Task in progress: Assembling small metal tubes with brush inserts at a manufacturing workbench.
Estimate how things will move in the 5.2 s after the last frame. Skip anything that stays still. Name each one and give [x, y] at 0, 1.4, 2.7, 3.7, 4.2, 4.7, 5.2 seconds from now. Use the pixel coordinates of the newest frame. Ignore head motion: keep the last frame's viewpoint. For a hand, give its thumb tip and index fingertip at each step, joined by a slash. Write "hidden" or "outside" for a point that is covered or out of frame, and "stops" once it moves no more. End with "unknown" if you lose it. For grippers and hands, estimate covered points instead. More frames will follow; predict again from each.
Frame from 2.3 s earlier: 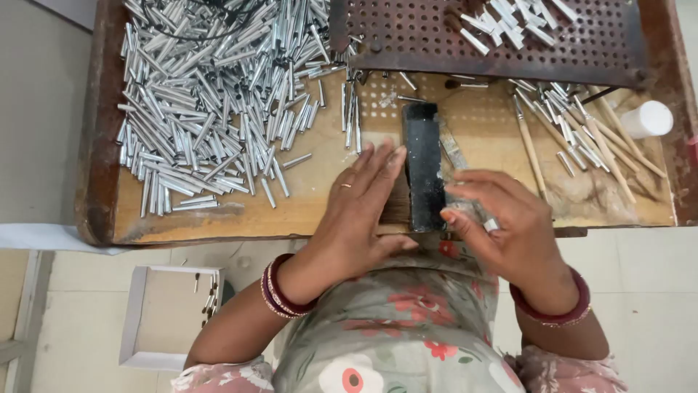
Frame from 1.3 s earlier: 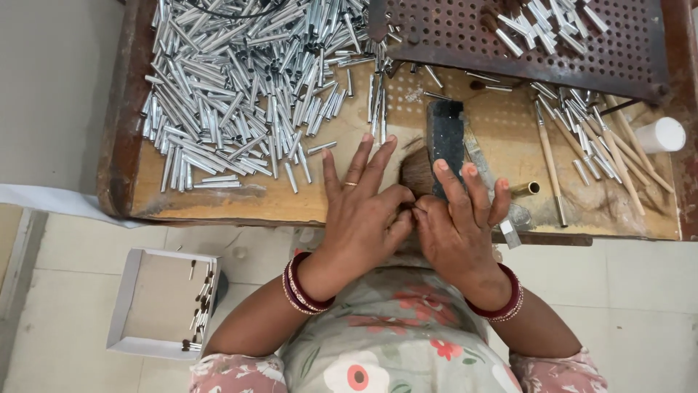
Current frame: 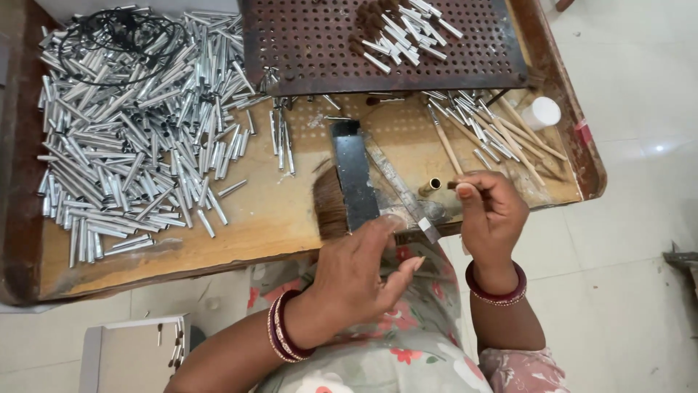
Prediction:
brass tube mould: [430, 187] [446, 187] [435, 189] [427, 183] stops
small tuft of brown bristles: [455, 186] [453, 188] [441, 184] [422, 238] [395, 240] [417, 234] [406, 244]
left hand: [414, 263]/[400, 222] [307, 207]/[302, 218] [342, 208]/[329, 197] [412, 238]/[409, 244] [394, 246]/[391, 252] [261, 198]/[260, 183] [346, 254]/[380, 225]
right hand: [463, 185]/[463, 180] [433, 190]/[446, 178] [439, 181]/[446, 182] [431, 247]/[437, 237] [397, 263]/[405, 235] [430, 236]/[433, 228] [429, 241]/[424, 233]

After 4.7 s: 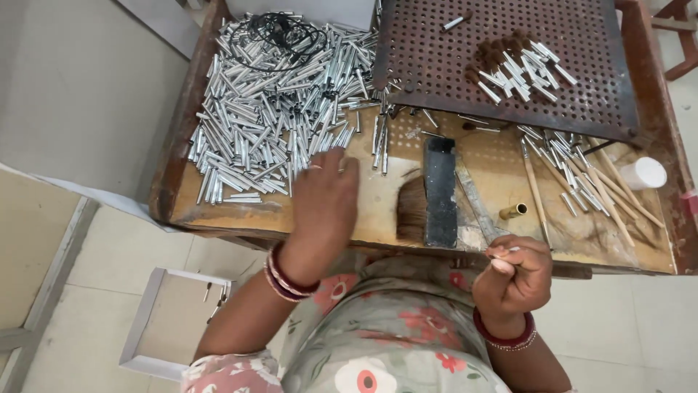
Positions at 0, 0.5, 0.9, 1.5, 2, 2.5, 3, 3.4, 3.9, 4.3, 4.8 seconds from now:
wooden push stick with metal tip: [536, 193] [536, 193] [536, 193] [536, 193] [536, 193] [536, 193] [541, 182] [474, 261] [474, 254] [537, 187] [537, 187]
small tuft of brown bristles: [489, 254] [477, 260] [486, 272] [482, 275] [476, 271] hidden hidden hidden [405, 214] [451, 263] hidden
silver metal ferrule tube: hidden [460, 255] [473, 265] [470, 271] [461, 267] [469, 273] [426, 233] [410, 214] [418, 222] [462, 273] [466, 278]
left hand: [348, 186]/[351, 171] [415, 254]/[458, 234] [451, 263]/[462, 252] [453, 267]/[460, 256] [443, 261]/[448, 253] [456, 275]/[455, 266] [430, 242]/[430, 236] [409, 220]/[414, 212] [421, 231]/[420, 228] [468, 275]/[461, 266] [457, 263]/[454, 260]
right hand: [503, 258]/[505, 253] [503, 262]/[496, 256] [504, 274]/[494, 267] [476, 275]/[491, 267] [484, 282]/[493, 266] [483, 307]/[489, 245] [539, 197]/[557, 195] [492, 274]/[504, 271] [488, 262]/[501, 258] [462, 280]/[470, 263] [469, 293]/[475, 281]

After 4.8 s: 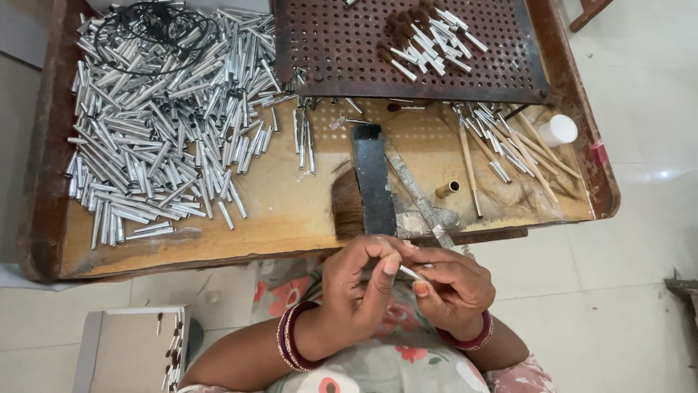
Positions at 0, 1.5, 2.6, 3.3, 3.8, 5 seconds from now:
silver metal ferrule tube: [409, 272] [455, 247] hidden hidden hidden [411, 22]
small tuft of brown bristles: hidden hidden hidden hidden [354, 216] [401, 246]
left hand: [394, 261]/[393, 258] [425, 285]/[410, 269] [350, 236]/[348, 179] [310, 220]/[289, 194] [350, 226]/[345, 211] [379, 239]/[376, 248]
right hand: [415, 284]/[421, 269] [464, 267]/[460, 258] [393, 228]/[395, 207] [356, 230]/[362, 227] [361, 214]/[369, 212] [462, 221]/[478, 195]

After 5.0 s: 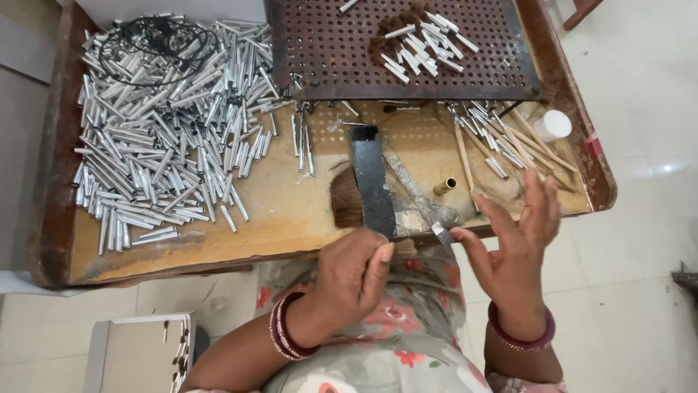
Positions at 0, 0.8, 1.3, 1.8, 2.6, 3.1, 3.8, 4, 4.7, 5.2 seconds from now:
brass tube mould: [444, 187] [444, 187] [444, 187] [444, 187] [464, 185] [463, 185] [452, 187] [453, 182] [446, 184] [446, 184]
small tuft of brown bristles: [404, 249] [457, 191] [461, 188] [462, 181] [469, 185] [462, 182] [458, 181] [460, 177] [451, 240] [432, 246]
left hand: [381, 242]/[378, 251] [455, 221]/[464, 162] [446, 201]/[465, 150] [415, 209]/[404, 158] [337, 187]/[322, 180] [336, 191]/[324, 185] [341, 197]/[330, 192] [347, 197]/[335, 193] [438, 240]/[433, 246] [388, 235]/[389, 241]
right hand: [465, 222]/[479, 196] [470, 190]/[467, 187] [455, 203]/[465, 172] [444, 206]/[477, 163] [445, 191]/[461, 181] [441, 193]/[458, 185] [455, 179]/[464, 178] [461, 173]/[468, 175] [466, 254]/[459, 232] [479, 247]/[485, 223]

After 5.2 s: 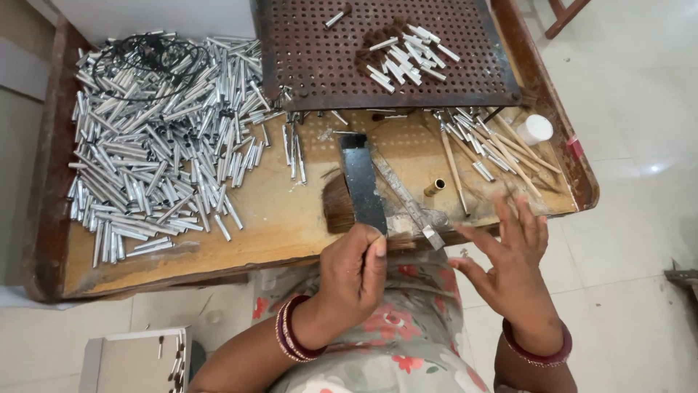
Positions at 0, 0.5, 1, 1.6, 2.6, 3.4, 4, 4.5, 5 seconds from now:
wooden push stick with metal tip: [454, 168] [454, 168] [454, 168] [454, 168] [454, 168] [454, 168] [458, 151] [406, 246] [426, 220]
small tuft of brown bristles: [419, 248] [403, 255] [430, 239] [426, 253] [426, 266] hidden hidden hidden [324, 222]
silver metal ferrule tube: hidden hidden hidden [408, 254] [405, 264] [411, 270] [357, 229] [341, 218] [345, 226]
left hand: [376, 239]/[377, 245] [399, 259]/[399, 265] [252, 157]/[256, 146] [393, 262]/[402, 243] [391, 265]/[396, 258] [392, 275]/[404, 266] [364, 234]/[361, 230] [342, 225]/[343, 216] [345, 230]/[349, 224]
right hand: [466, 247]/[470, 224] [403, 262]/[411, 252] [448, 238]/[452, 231] [444, 252]/[440, 246] [416, 308]/[428, 247] [428, 310]/[425, 251] [460, 161]/[471, 159] [422, 255]/[433, 248] [437, 227]/[447, 219]

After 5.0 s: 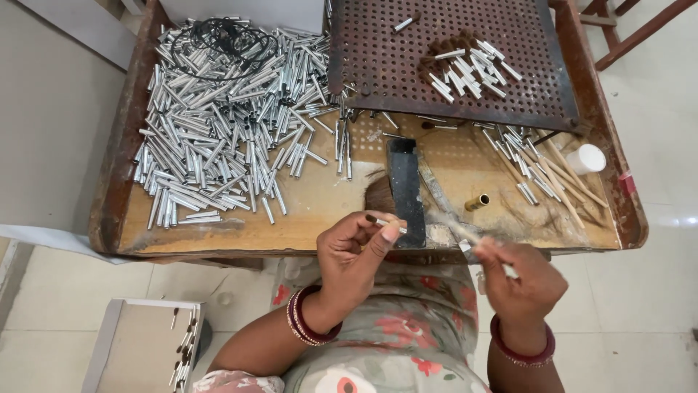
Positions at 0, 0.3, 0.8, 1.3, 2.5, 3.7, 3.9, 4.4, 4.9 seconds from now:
wooden push stick with metal tip: [469, 236] [520, 200] [520, 200] [520, 200] [520, 200] [520, 200] [520, 200] [520, 200] hidden
small tuft of brown bristles: [371, 218] [423, 263] hidden hidden [470, 265] [451, 276] [439, 276] hidden hidden
silver metal ferrule tube: [390, 226] [436, 274] [441, 285] [446, 289] [481, 280] [456, 290] [451, 288] [436, 286] hidden
left hand: [391, 230]/[394, 225] [439, 278]/[437, 268] [427, 267]/[428, 269] [426, 271]/[432, 271] [446, 307]/[432, 290] [453, 295]/[452, 289] [429, 277]/[442, 264] [422, 262]/[424, 268] [388, 240]/[385, 173]
right hand: [478, 245]/[489, 239] [447, 287]/[453, 260] [443, 297]/[447, 282] [445, 297]/[450, 289] [488, 290]/[485, 277] [444, 309]/[452, 287] [445, 296]/[453, 283] [437, 292]/[443, 282] [494, 93]/[511, 77]

